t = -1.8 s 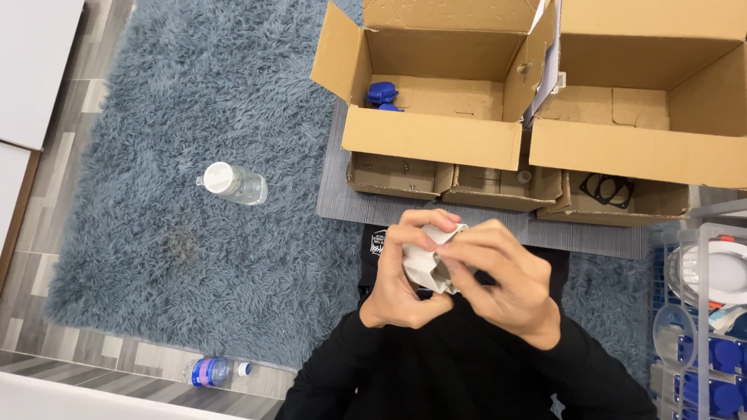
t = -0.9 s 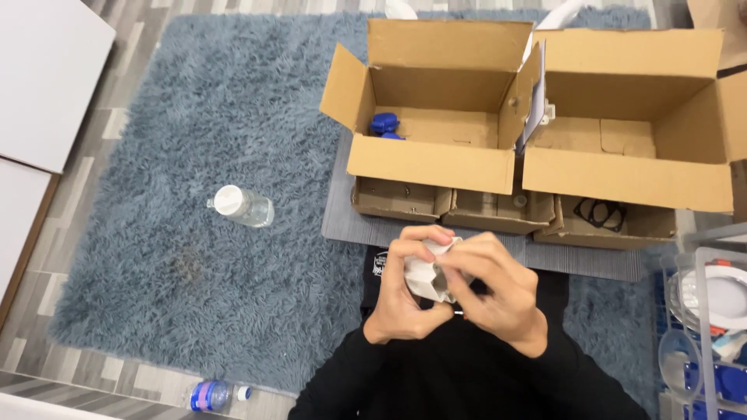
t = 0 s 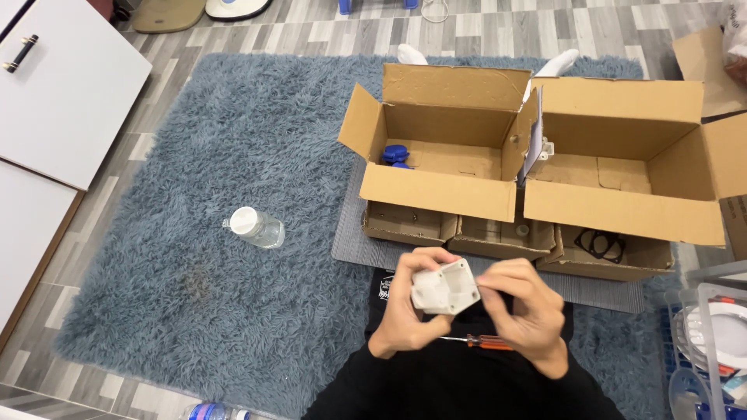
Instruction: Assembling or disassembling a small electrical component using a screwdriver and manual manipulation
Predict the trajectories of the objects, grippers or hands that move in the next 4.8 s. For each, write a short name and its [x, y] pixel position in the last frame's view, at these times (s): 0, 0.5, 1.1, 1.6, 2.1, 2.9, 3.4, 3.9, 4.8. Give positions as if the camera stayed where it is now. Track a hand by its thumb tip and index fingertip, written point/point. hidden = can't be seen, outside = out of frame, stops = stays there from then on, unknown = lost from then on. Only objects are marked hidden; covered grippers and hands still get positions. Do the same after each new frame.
white plastic socket housing: [445, 288] [428, 283] [452, 278] [483, 301] [486, 298] [553, 161] [540, 169] stops
orange-handled screwdriver: [475, 341] [475, 341] [475, 341] [475, 341] [475, 341] [475, 341] [475, 341] [488, 350] [508, 346]
left hand: [442, 317]/[436, 271] [398, 262]/[434, 250] [444, 298]/[448, 257] [481, 339]/[478, 266] [470, 325]/[483, 301] [476, 313]/[482, 285] [481, 322]/[488, 304] [489, 360]/[488, 346] [514, 360]/[511, 344]
right hand: [476, 290]/[483, 279] [489, 292]/[481, 279] [493, 300]/[490, 278] [497, 330]/[499, 277] [493, 324]/[492, 272] [540, 170]/[572, 152] [558, 159]/[583, 139] outside outside

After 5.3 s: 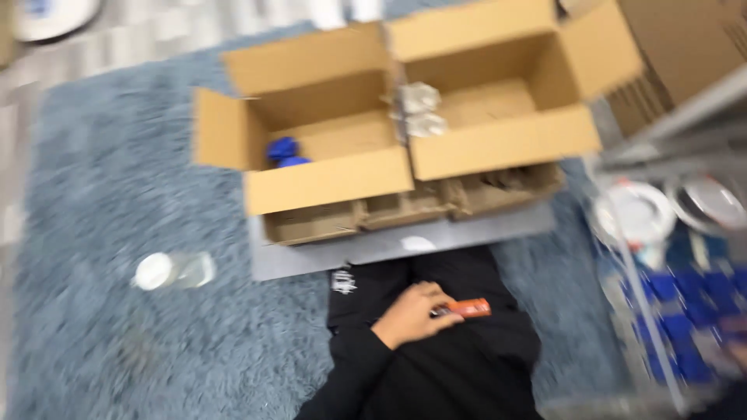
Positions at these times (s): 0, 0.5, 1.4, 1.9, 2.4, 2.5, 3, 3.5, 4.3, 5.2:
white socket with blue lid: [714, 324] [661, 289] [391, 274] [400, 269] [405, 271] [406, 271] [408, 269] [404, 269] [410, 272] [410, 271]
orange-handled screwdriver: [446, 310] [445, 324] [435, 323] stops
left hand: [457, 318]/[450, 305] [447, 322]/[449, 302] [395, 293]/[380, 259] [402, 288]/[396, 254] [396, 276]/[397, 260] [399, 275]/[396, 262] [393, 278]/[391, 263] [402, 281]/[394, 263] [392, 279]/[396, 261] [401, 235]/[393, 236]

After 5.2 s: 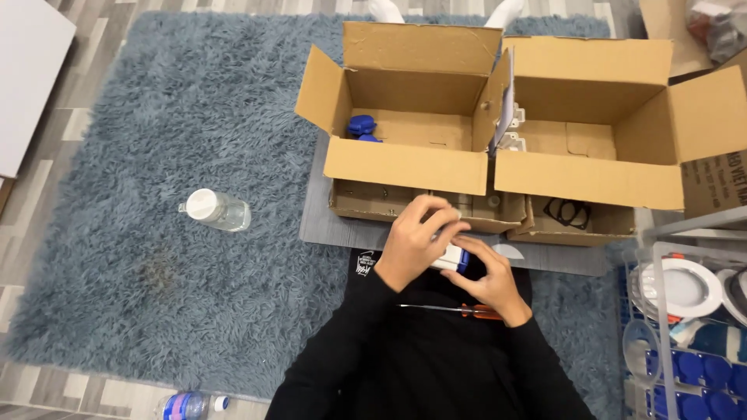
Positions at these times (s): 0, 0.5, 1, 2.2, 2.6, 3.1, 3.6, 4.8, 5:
orange-handled screwdriver: [467, 310] [467, 310] [469, 310] [554, 280] [556, 279] [553, 276] stops
left hand: [463, 219]/[456, 219] [462, 270]/[459, 254] [459, 269]/[458, 254] [464, 259]/[460, 232] [464, 258]/[460, 232] [464, 258]/[459, 233] [462, 259]/[457, 236] [456, 263]/[455, 237] [455, 262]/[455, 236]
right hand: [444, 271]/[454, 243] [446, 271]/[454, 240] [484, 323]/[482, 306] [596, 290]/[594, 282] [596, 285]/[593, 280] [596, 273]/[580, 276] [586, 265]/[569, 271] [575, 272]/[562, 272] [576, 281]/[571, 269]

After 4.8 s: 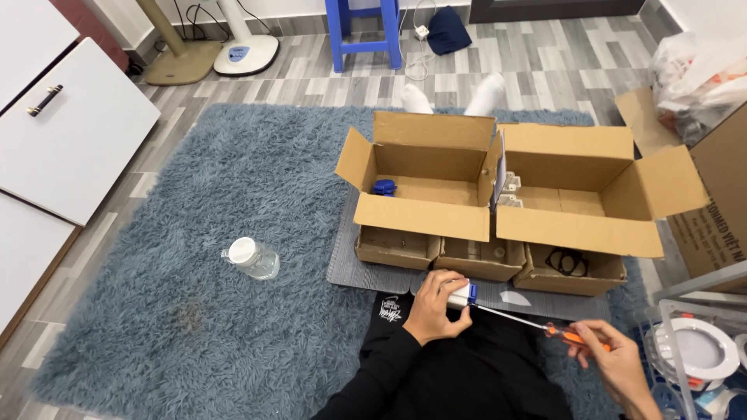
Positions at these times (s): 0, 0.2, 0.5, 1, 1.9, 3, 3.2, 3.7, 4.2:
right hand: [582, 330]/[571, 330] [584, 338]/[579, 327] [587, 328]/[572, 330] [584, 325]/[575, 317] [585, 328]/[577, 322] stops

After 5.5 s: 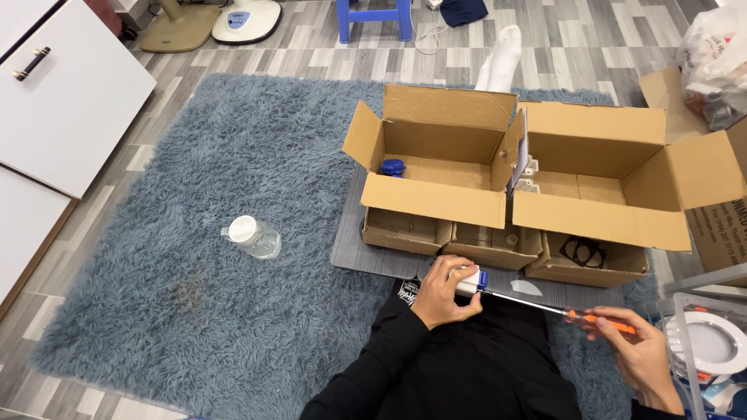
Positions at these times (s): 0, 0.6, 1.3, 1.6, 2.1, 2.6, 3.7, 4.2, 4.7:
orange-handled screwdriver: [572, 315] [579, 318] [586, 319] [587, 320] [587, 316] [592, 319] [576, 324] [572, 322] [570, 323]
left hand: [476, 293]/[475, 267] [481, 290]/[483, 272] [438, 253]/[441, 248] [416, 234]/[413, 234] [474, 299]/[469, 273] [470, 299]/[470, 268] [467, 301]/[481, 280] [486, 308]/[484, 278] [482, 307]/[481, 280]
right hand: [601, 325]/[596, 312] [610, 335]/[607, 324] [617, 339]/[615, 326] [619, 340]/[617, 327] [620, 341]/[620, 322] [637, 331]/[636, 321] [618, 332]/[618, 326] [615, 331]/[613, 324] [612, 329]/[607, 324]

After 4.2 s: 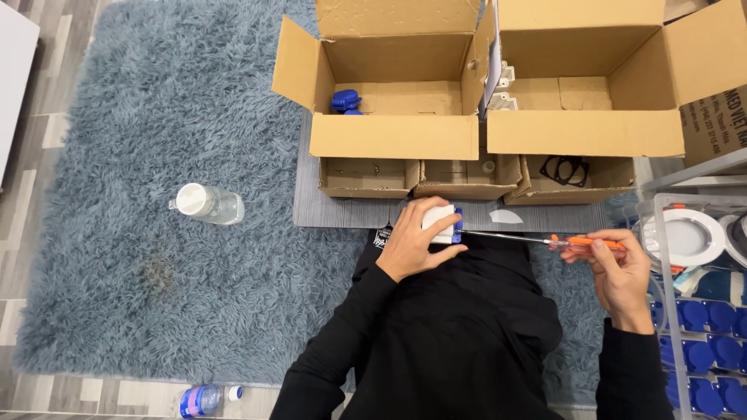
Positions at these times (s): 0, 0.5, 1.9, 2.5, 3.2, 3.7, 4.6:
left hand: [463, 246]/[459, 216] [459, 247]/[455, 218] [451, 238]/[452, 220] stops
right hand: [598, 244]/[596, 237] [594, 241]/[589, 237] [578, 241]/[565, 234] [570, 248]/[564, 231] [580, 232]/[559, 234] [575, 248]/[568, 233] [577, 241]/[565, 237]

